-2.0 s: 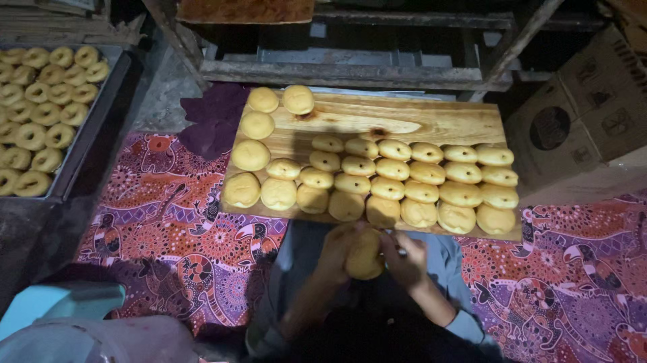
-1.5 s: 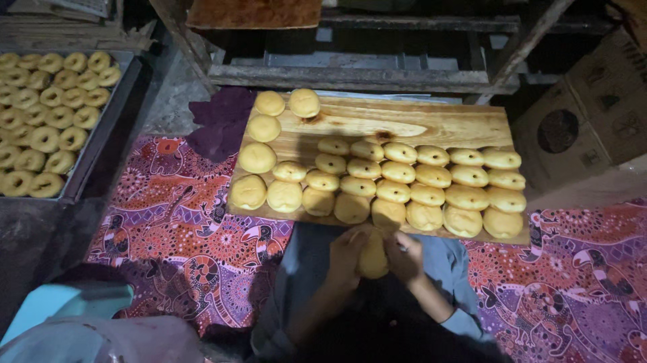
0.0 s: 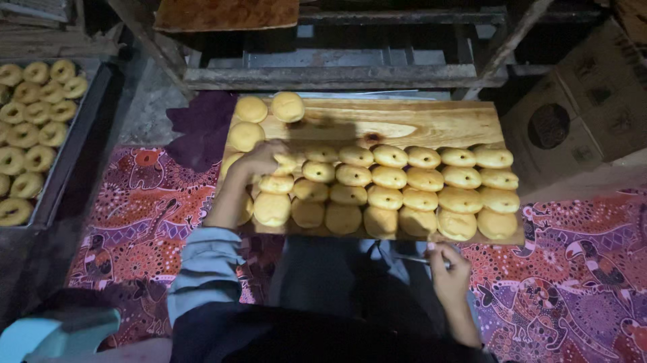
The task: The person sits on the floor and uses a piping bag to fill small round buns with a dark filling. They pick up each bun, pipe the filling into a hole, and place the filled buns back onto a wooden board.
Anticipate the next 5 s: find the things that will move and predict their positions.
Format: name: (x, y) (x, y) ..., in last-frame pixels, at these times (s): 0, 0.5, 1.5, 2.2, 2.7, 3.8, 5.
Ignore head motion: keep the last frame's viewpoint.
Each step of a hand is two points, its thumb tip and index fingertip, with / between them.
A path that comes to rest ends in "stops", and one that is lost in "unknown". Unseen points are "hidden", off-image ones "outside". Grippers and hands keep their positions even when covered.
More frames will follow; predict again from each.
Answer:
round golden bun: (287, 107) (287, 107) (330, 130) (357, 241) (373, 263) (361, 268) (370, 238)
small metal scissors: (414, 259) (413, 257) (431, 245) (398, 247) (402, 262) (391, 255) (397, 235)
left hand: (275, 166)/(291, 155) (273, 164)/(293, 163) (327, 134)/(306, 111) (353, 236)/(352, 212) (382, 258)/(386, 234) (362, 244)/(365, 238) (386, 247)/(375, 220)
right hand: (433, 247)/(427, 251) (434, 247)/(431, 254) (421, 236)/(420, 238) (411, 244)/(419, 253) (401, 249)/(402, 259) (373, 244)/(376, 253) (388, 219)/(393, 230)

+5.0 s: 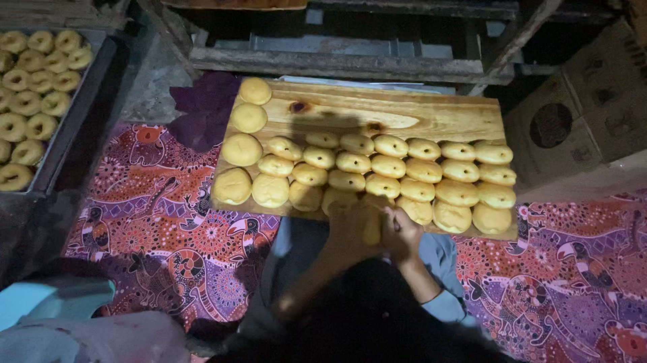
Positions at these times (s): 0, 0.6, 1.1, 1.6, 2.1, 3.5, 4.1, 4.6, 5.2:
round golden bun: (368, 224) (293, 131) (295, 129) (291, 130) stops
round golden bun: (233, 187) (233, 187) (233, 187) (233, 187) (233, 187) (272, 206) (231, 191) stops
round golden bun: (242, 149) (242, 149) (242, 149) (242, 149) (242, 149) (242, 149) (242, 149) (243, 149) (310, 204)
small metal scissors: (394, 224) (423, 240) (413, 239) (413, 240) (415, 243) (354, 246) (371, 254) (378, 253) (365, 244)
left hand: (382, 235)/(374, 207) (286, 124)/(296, 116) (297, 150)/(289, 115) (295, 146)/(279, 121) (286, 134)/(287, 121) (261, 200)/(263, 196) (225, 184)/(221, 184) (250, 147)/(228, 148) (300, 204)/(293, 188)
right hand: (387, 208)/(391, 219) (445, 232)/(437, 241) (432, 233)/(426, 238) (433, 232)/(425, 242) (435, 236)/(428, 245) (368, 246)/(367, 244) (390, 258)/(383, 256) (395, 256)/(389, 255) (382, 246)/(379, 245)

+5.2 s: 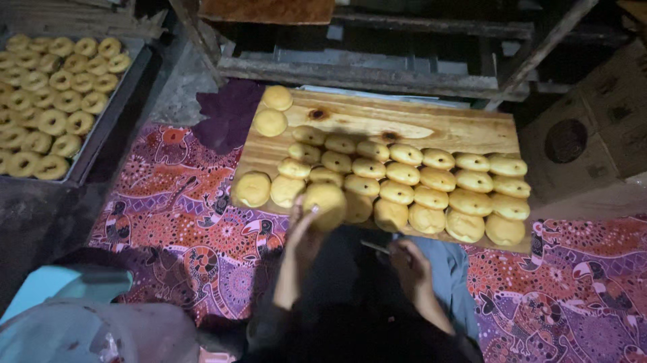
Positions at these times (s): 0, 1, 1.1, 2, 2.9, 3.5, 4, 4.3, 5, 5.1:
round golden bun: (325, 206) (356, 267) (356, 267) (365, 259) (355, 264) (360, 261) (246, 177) (260, 173) stops
small metal scissors: (377, 248) hidden hidden hidden hidden hidden (410, 252) stops
left hand: (314, 208)/(307, 192) (362, 264)/(369, 246) (362, 258)/(368, 240) (364, 244)/(364, 234) (356, 255)/(355, 246) (371, 283)/(362, 246) (239, 193)/(243, 168) (244, 181)/(259, 164) (277, 124)/(248, 113) (279, 121)/(253, 110)
right hand: (394, 250)/(391, 249) (372, 250)/(379, 255) (371, 249)/(377, 253) (386, 244)/(387, 249) (369, 245)/(369, 254) (372, 242)/(374, 248) (433, 242)/(427, 252) (430, 246)/(425, 257) stops

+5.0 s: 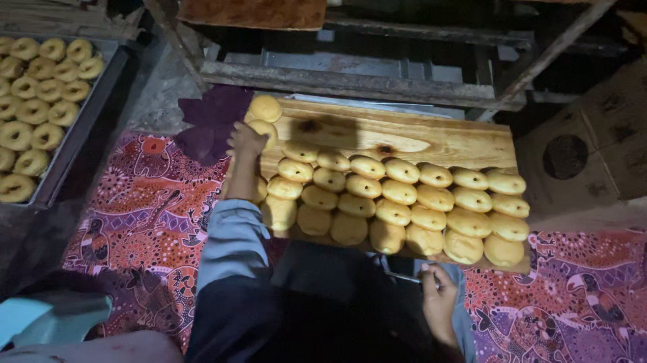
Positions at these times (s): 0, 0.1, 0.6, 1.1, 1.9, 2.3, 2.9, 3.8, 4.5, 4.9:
round golden bun: (262, 134) (263, 131) (315, 214) (347, 275) (362, 283) (356, 292) (352, 282) (284, 227) (258, 171) (253, 171)
small metal scissors: (406, 277) (406, 277) (371, 255) (377, 274) (389, 273) (381, 271) (376, 262) (415, 264) (419, 271) (409, 264)
left hand: (269, 134)/(239, 123) (272, 132)/(244, 120) (296, 196)/(300, 184) (347, 254)/(347, 232) (353, 255)/(355, 246) (352, 259)/(357, 250) (348, 264)/(346, 247) (287, 227)/(288, 201) (250, 164)/(264, 157) (267, 112)/(250, 110)
right hand: (426, 268)/(421, 277) (423, 268)/(419, 278) (386, 263)/(386, 257) (387, 269)/(394, 276) (378, 253)/(386, 268) (367, 262)/(369, 268) (363, 256)/(364, 257) (433, 254)/(429, 257) (440, 260)/(435, 268) (428, 252)/(426, 262)

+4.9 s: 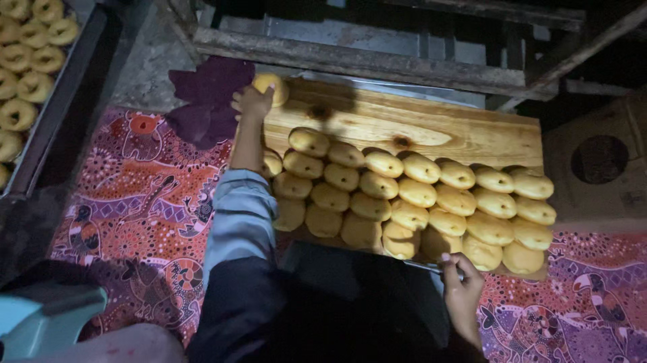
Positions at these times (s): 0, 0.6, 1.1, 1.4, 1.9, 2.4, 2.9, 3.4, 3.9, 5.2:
round golden bun: (270, 90) (328, 190) (358, 270) (374, 290) (383, 310) (374, 282) (370, 275) (367, 276) (274, 150) (268, 127)
small metal scissors: (425, 267) (399, 256) (393, 281) (398, 298) (412, 282) (403, 264) (394, 258) (389, 267) (412, 271) hidden
translucent plastic bucket: (106, 348) (106, 348) (106, 348) (106, 348) (106, 348) (106, 348) (106, 348) (106, 348) (106, 348) outside
left hand: (273, 90)/(254, 86) (313, 190)/(310, 168) (341, 250)/(341, 227) (371, 267)/(367, 249) (381, 280)/(383, 263) (371, 253)/(374, 245) (370, 264)/(372, 248) (367, 275)/(371, 256) (268, 173)/(282, 137) (185, 335)/(177, 348)
right hand: (446, 257)/(443, 267) (414, 264)/(413, 257) (410, 285)/(413, 287) (403, 294)/(405, 291) (394, 271)/(398, 283) (386, 252)/(389, 262) (382, 249)/(385, 256) (379, 254)/(380, 254) (428, 276)/(424, 275) (342, 290)/(350, 273)

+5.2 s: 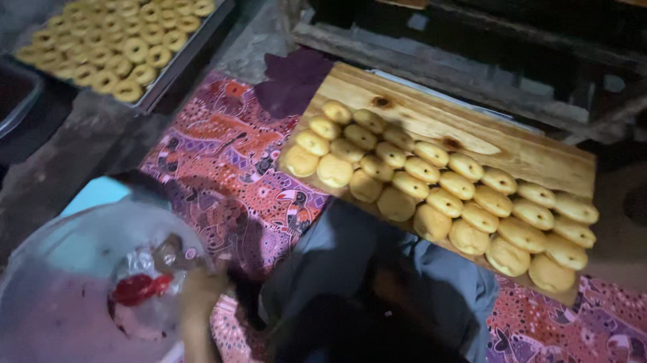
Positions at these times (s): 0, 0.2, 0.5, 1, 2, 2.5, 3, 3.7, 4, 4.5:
translucent plastic bucket: (106, 292) (163, 291) (163, 287) (162, 317) (124, 322) (104, 302) hidden hidden hidden hidden
piping bag of dark filling: (169, 252) (169, 252) (169, 252) (163, 247) (169, 272) (345, 245) (528, 316) (557, 332) (572, 339) (561, 334)
left hand: (224, 265)/(213, 275) (280, 283)/(258, 266) (281, 292)/(256, 268) (189, 242)/(173, 241) (183, 269)/(176, 245) (339, 235)/(337, 216) (417, 293)/(419, 275) (369, 238)/(386, 242) stops
right hand: (363, 274)/(374, 262) (355, 270)/(368, 254) (279, 263)/(282, 228) (258, 278)/(262, 248) (244, 281)/(242, 261) (353, 234)/(347, 215) (499, 305)/(513, 291) (534, 316)/(538, 313) (538, 328)/(568, 315) (543, 317)/(549, 312)

